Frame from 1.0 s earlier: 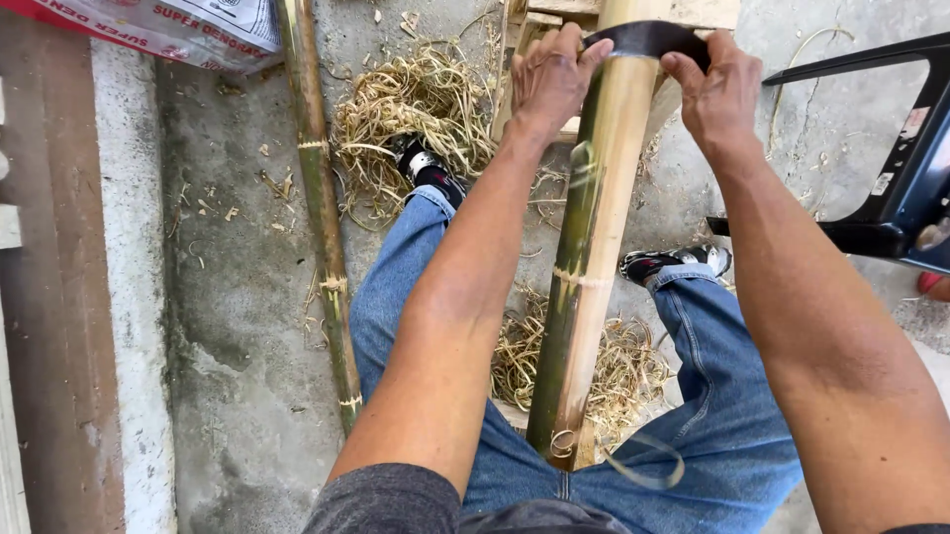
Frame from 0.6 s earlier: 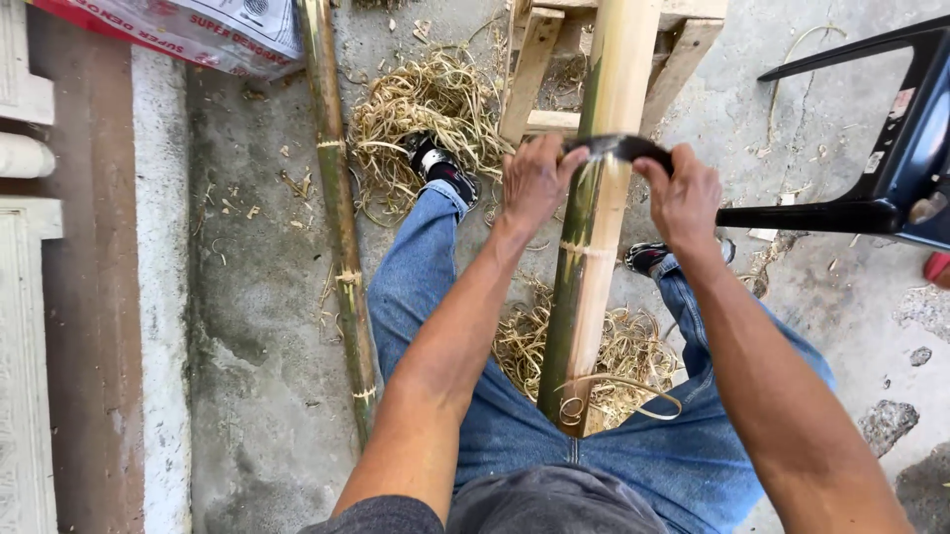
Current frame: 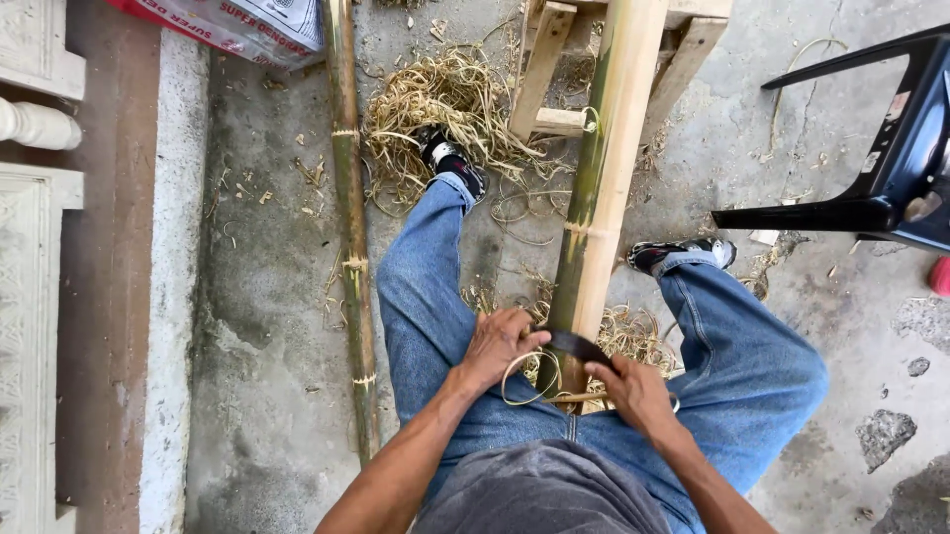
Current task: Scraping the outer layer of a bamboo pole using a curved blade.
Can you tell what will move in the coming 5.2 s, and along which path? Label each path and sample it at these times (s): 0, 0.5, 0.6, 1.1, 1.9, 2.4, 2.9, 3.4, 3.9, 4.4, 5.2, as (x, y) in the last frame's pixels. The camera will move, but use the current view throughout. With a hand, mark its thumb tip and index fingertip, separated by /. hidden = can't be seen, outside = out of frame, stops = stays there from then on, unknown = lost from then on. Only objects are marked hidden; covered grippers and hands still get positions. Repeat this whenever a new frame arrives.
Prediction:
curved dark blade: (573, 346) (632, 30) (636, 18) (613, 175) (605, 196) (617, 106) (599, 176) (567, 328) (607, 172) (580, 326) (478, 154)
thick partly scraped bamboo pole: (601, 185) (601, 185) (601, 185) (601, 185) (601, 185) (601, 185) (601, 185) (601, 185) (601, 185) (601, 185) (581, 198)
left hand: (551, 340)/(527, 338) (596, 35)/(571, 50) (603, 28)/(576, 39) (583, 183)/(558, 192) (574, 197)/(548, 212) (584, 119)/(561, 129) (566, 184)/(541, 189) (543, 331)/(524, 323) (575, 175)/(551, 183) (558, 330)/(530, 329) (450, 214)/(459, 240)
right hand: (596, 356)/(611, 362) (653, 39)/(676, 56) (656, 32)/(677, 45) (636, 186)/(660, 206) (629, 208)/(652, 220) (641, 117)/(654, 123) (621, 187)/(642, 184) (597, 341)/(607, 345) (629, 183)/(636, 183) (600, 338)/(611, 341) (546, 287)/(550, 273)

